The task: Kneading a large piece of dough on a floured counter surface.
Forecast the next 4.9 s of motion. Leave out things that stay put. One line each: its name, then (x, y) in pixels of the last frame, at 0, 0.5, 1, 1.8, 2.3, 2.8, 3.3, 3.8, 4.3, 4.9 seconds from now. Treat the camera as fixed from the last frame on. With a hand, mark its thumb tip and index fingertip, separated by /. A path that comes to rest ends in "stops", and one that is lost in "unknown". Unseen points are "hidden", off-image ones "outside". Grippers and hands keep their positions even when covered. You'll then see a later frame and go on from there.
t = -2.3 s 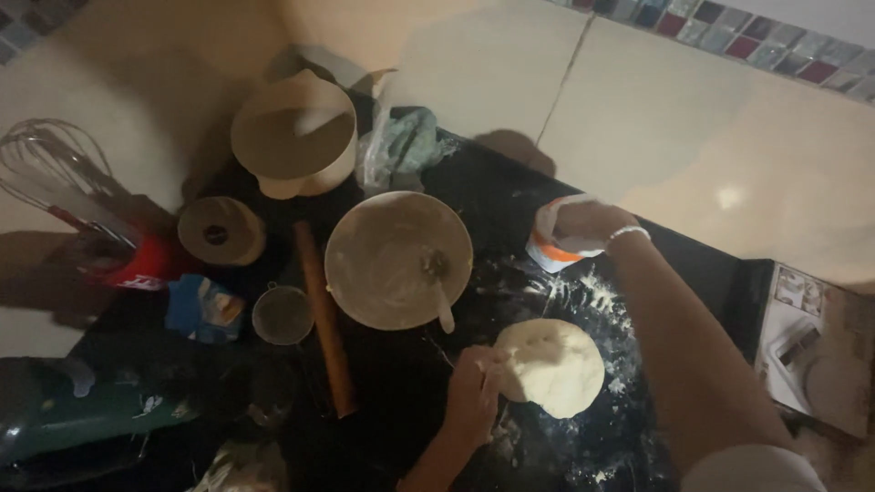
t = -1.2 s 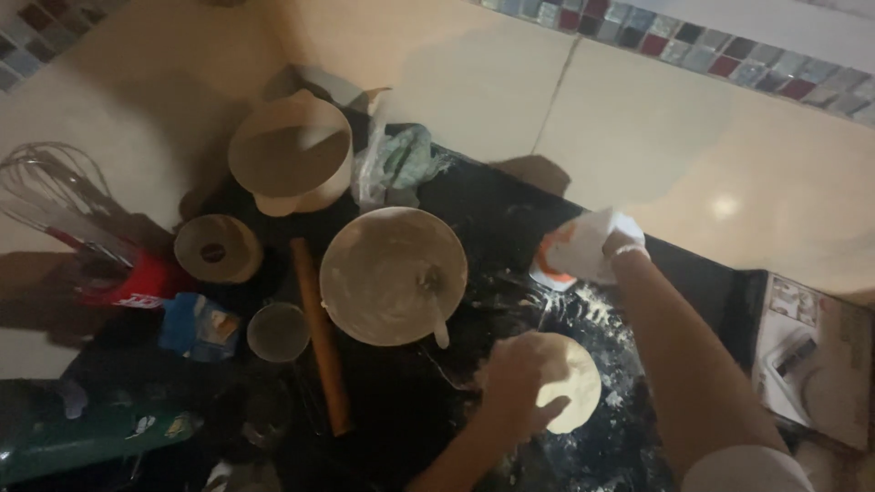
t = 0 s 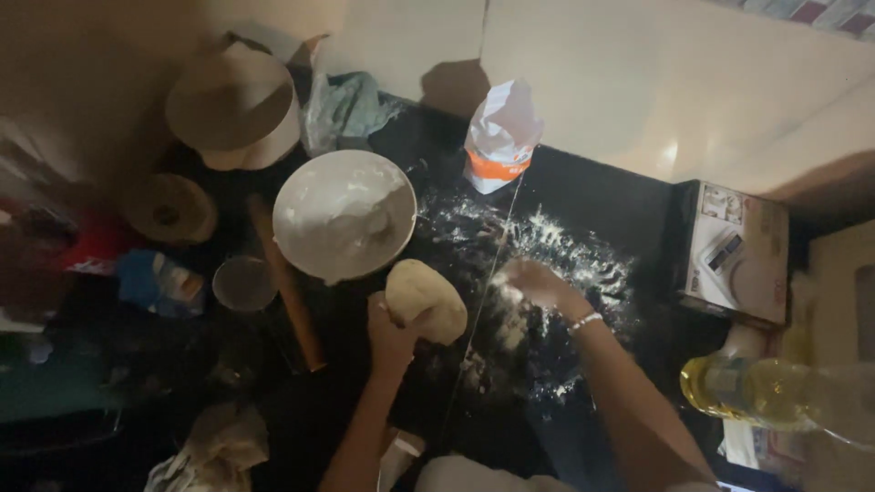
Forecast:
large piece of dough: (427, 301) (513, 300) (510, 302) (524, 287) (534, 315) (515, 323) (528, 287) (525, 309) (530, 356) (537, 286)
left hand: (418, 312)/(397, 298) (557, 358)/(547, 326) (541, 343)/(535, 332) (510, 299)/(490, 261) (534, 329)/(540, 292) (520, 322)/(512, 317) (540, 256)/(531, 241) (532, 237)/(523, 246) (544, 344)/(533, 336) (543, 254)/(534, 252)
right hand: (522, 264)/(513, 270) (503, 262)/(496, 261) (534, 278)/(539, 281) (543, 303)/(549, 302) (526, 368)/(531, 353) (520, 325)/(527, 320) (547, 261)/(548, 263) (545, 257)/(542, 253) (538, 345)/(545, 331) (554, 273)/(554, 264)

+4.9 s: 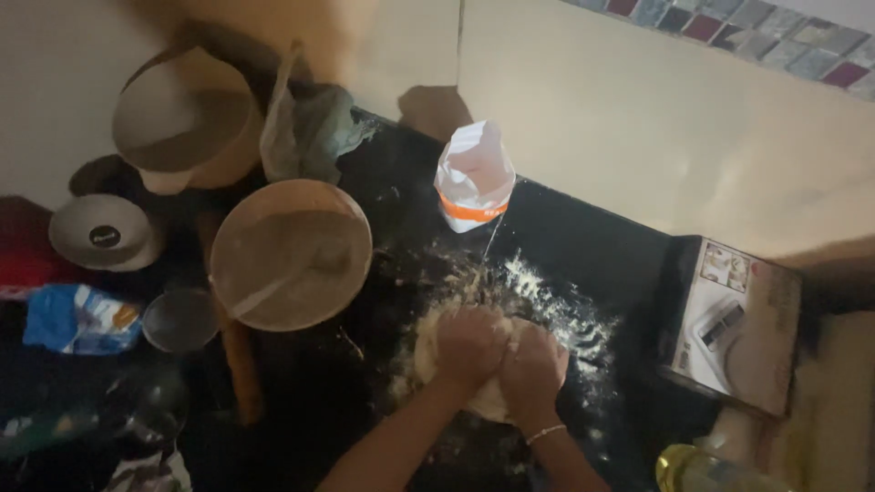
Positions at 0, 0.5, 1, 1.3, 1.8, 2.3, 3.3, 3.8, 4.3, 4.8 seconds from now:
large piece of dough: (489, 365) (490, 352) (479, 412) (487, 384) (492, 325) (468, 397) (485, 366) (504, 333) (474, 409) (494, 354)
left hand: (500, 327)/(493, 322) (509, 301)/(493, 312) (477, 424)/(470, 402) (493, 375)/(484, 362) (512, 282)/(503, 279) (494, 314)/(482, 319) (505, 313)/(497, 308) (527, 272)/(516, 276) (499, 407)/(496, 386) (515, 329)/(503, 307)
right hand: (515, 346)/(517, 334) (515, 316)/(521, 311) (485, 447)/(494, 425) (495, 383)/(510, 368) (515, 304)/(524, 304) (512, 383)/(516, 369) (511, 320)/(512, 311) (532, 267)/(533, 276) (498, 427)/(506, 396) (520, 340)/(517, 324)

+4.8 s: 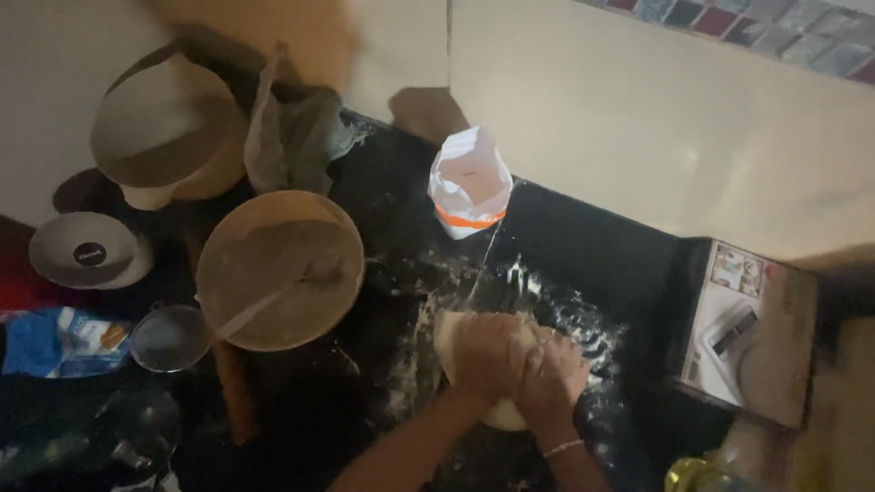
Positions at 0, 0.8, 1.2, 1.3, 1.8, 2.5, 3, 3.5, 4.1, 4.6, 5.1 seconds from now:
large piece of dough: (509, 369) (499, 392) (497, 430) (493, 441) (497, 418) (514, 351) (492, 434) (491, 424) (512, 342) (495, 401) (494, 427)
left hand: (531, 344)/(518, 319) (557, 309)/(534, 310) (525, 362)/(515, 366) (515, 364)/(502, 370) (522, 399)/(509, 379) (554, 297)/(540, 295) (534, 425)/(523, 414) (497, 458)/(490, 427) (525, 284)/(513, 284) (510, 360)/(504, 334) (511, 458)/(507, 438)
right hand: (535, 354)/(532, 335) (543, 402)/(534, 402) (528, 375)/(511, 389) (506, 411)/(500, 421) (523, 414)/(520, 414) (548, 337)/(554, 340) (538, 364)/(518, 362) (519, 444)/(519, 450) (533, 292)/(543, 286) (514, 343)/(519, 338) (500, 440)/(517, 409)

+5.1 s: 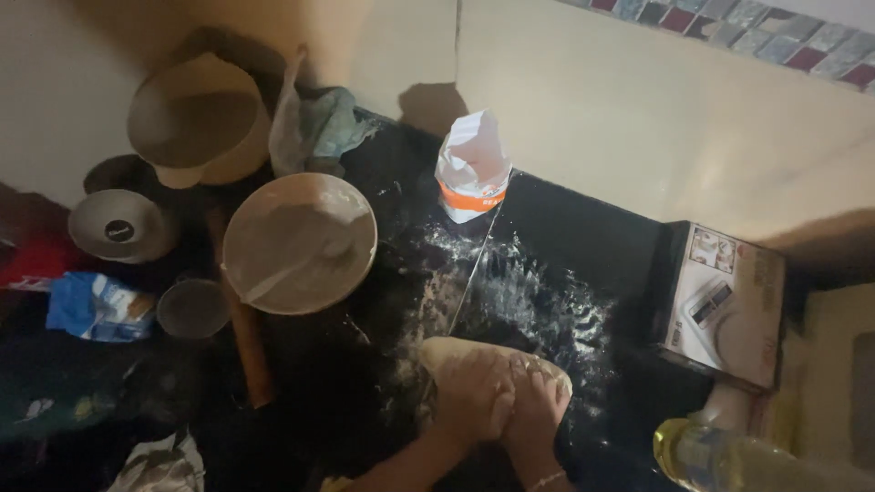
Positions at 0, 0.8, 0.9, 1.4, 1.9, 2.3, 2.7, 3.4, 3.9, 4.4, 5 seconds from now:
large piece of dough: (494, 372) (507, 287) (503, 293) (482, 387) (481, 407) (489, 351) (507, 316) (488, 389) (501, 322) (512, 275) (510, 347)
left hand: (509, 388)/(505, 372) (528, 244)/(521, 249) (530, 249)/(522, 253) (525, 306)/(506, 333) (504, 422)/(495, 416) (498, 331)/(496, 309) (522, 252)/(517, 240) (499, 395)/(484, 395) (516, 298)/(511, 279) (528, 227)/(517, 230) (472, 335)/(465, 318)
right hand: (499, 390)/(514, 362) (529, 255)/(536, 268) (532, 267)/(541, 286) (542, 357)/(541, 344) (492, 420)/(491, 412) (496, 332)/(503, 327) (525, 269)/(532, 243) (498, 399)/(509, 397) (525, 308)/(527, 300) (532, 239)/(537, 233) (551, 331)/(554, 341)

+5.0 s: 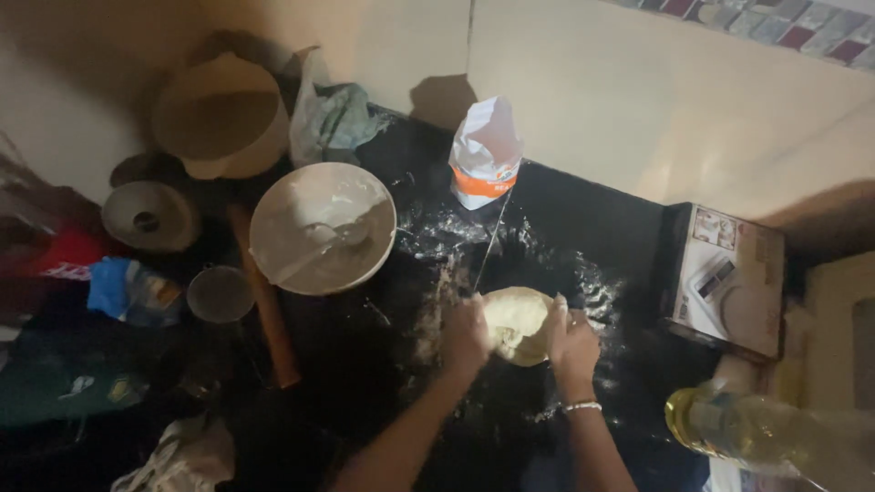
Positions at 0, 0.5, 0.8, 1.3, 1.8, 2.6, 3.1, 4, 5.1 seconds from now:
large piece of dough: (518, 325) (501, 346) (497, 338) (515, 268) (515, 340) (543, 321) (508, 345) (490, 371) (544, 325)
left hand: (481, 317)/(475, 300) (502, 323)/(492, 315) (514, 362)/(510, 340) (529, 256)/(530, 230) (525, 279)/(500, 305) (561, 304)/(547, 267) (488, 371)/(488, 331) (536, 409)/(532, 408) (567, 331)/(552, 321)
right hand: (558, 307)/(560, 318) (532, 332)/(536, 300) (504, 339)/(508, 319) (533, 240)/(539, 248) (555, 342)/(556, 348) (587, 366)/(599, 344) (552, 373)/(556, 352) (557, 389)/(539, 370) (590, 389)/(607, 351)

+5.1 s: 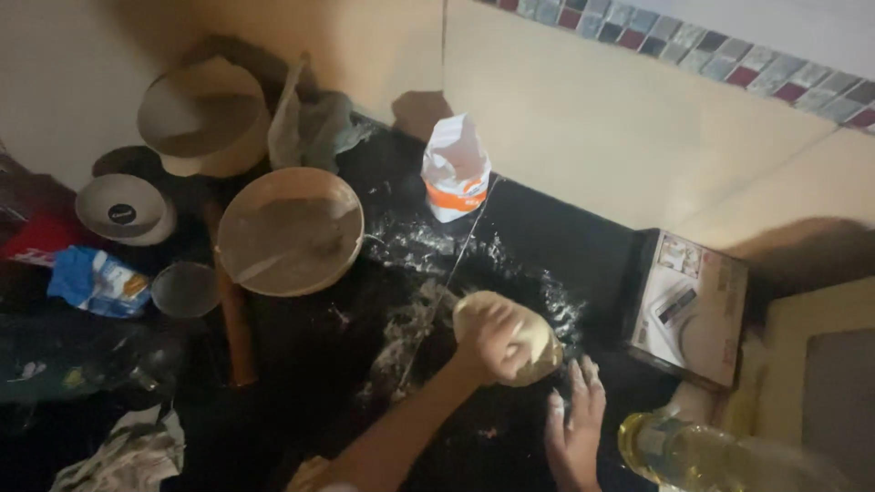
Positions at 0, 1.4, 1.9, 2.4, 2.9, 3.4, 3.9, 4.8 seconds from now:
large piece of dough: (507, 339) (478, 361) (489, 335) (481, 329) (477, 374) stops
white and orange flour bag: (455, 168) (455, 168) (455, 168) (455, 168) (457, 165) (485, 242) (485, 257) (524, 311)
left hand: (529, 346)/(516, 335) (480, 375)/(457, 326) (487, 308)/(481, 285) (482, 299)/(475, 299) (444, 187)/(448, 162) (462, 261)/(459, 268) (464, 301)/(445, 247) (442, 237)/(450, 240)
right hand: (550, 405)/(569, 367) (491, 423)/(485, 405) (510, 306)/(518, 290) (492, 311)/(492, 304) (488, 420)/(496, 393) (483, 253)/(470, 253) (484, 247)/(491, 241) (554, 272)/(550, 283)

